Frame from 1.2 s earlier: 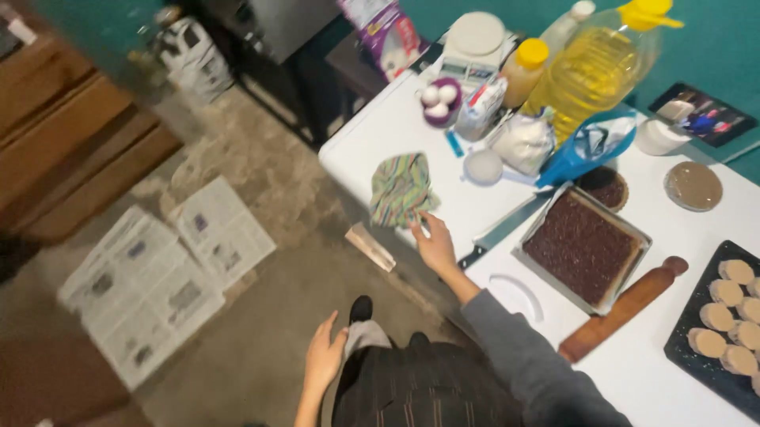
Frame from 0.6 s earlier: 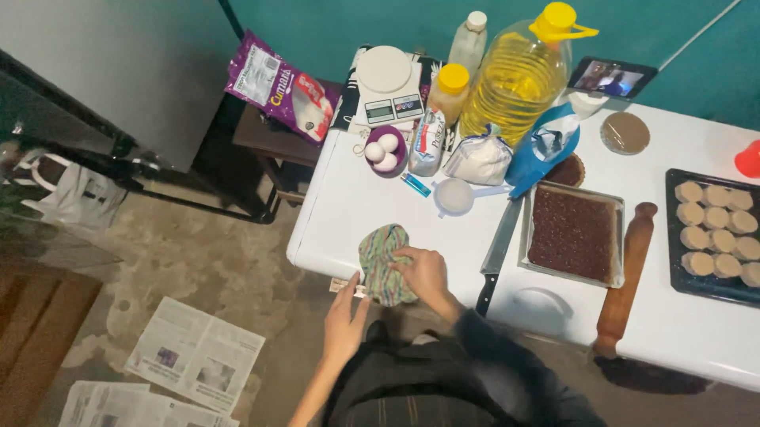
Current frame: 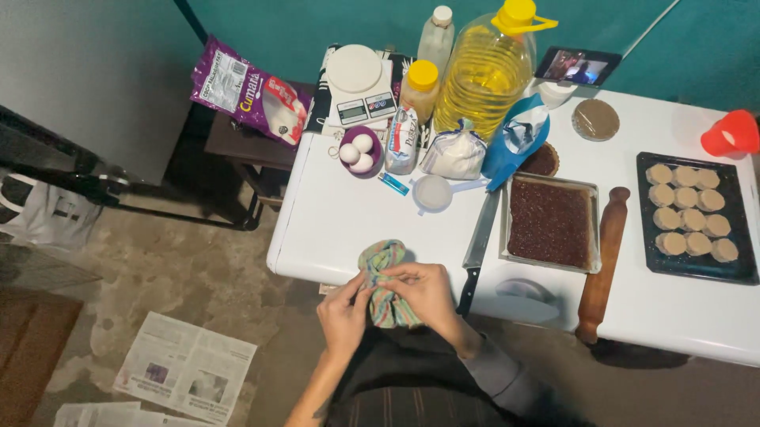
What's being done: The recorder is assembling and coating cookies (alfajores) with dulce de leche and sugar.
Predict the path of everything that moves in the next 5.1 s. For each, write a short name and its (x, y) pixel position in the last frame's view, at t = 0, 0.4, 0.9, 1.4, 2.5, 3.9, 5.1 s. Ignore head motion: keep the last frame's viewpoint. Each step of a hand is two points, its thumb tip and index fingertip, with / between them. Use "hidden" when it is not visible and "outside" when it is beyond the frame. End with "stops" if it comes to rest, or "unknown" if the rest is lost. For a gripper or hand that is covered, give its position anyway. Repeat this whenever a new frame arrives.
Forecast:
green multicolored striped cloth: (387, 285) (388, 287) (385, 278) (397, 262) (373, 259) (337, 260) (337, 260)
left hand: (368, 286)/(361, 270) (362, 286)/(366, 266) (374, 280)/(373, 270) (394, 281)/(398, 256) (353, 267)/(357, 266) (418, 326)/(404, 293) (603, 291)/(588, 259)
right hand: (385, 281)/(385, 271) (385, 284)/(381, 268) (390, 286)/(386, 258) (398, 273)/(395, 263) (384, 272)/(389, 257) (543, 340)/(501, 305) (730, 418)/(706, 406)

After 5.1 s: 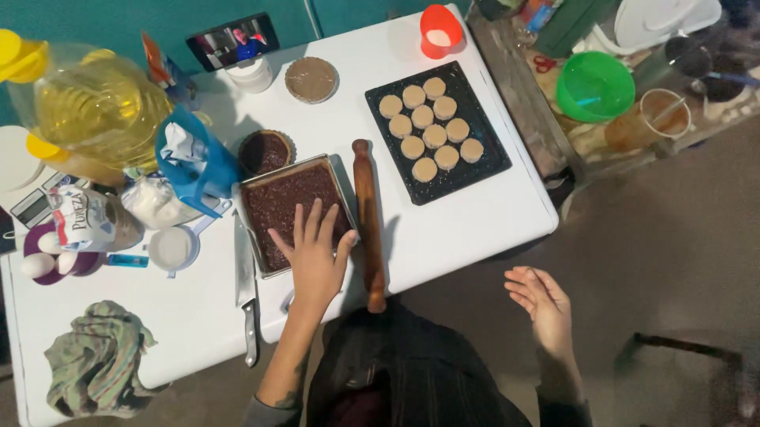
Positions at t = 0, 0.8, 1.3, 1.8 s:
left hand: (352, 235)/(333, 209) (400, 239)/(373, 230) (535, 282)/(512, 224) (429, 275)/(412, 232)
right hand: (530, 274)/(516, 271) (543, 203)/(535, 210) (525, 211)/(455, 227) (452, 252)/(400, 201)

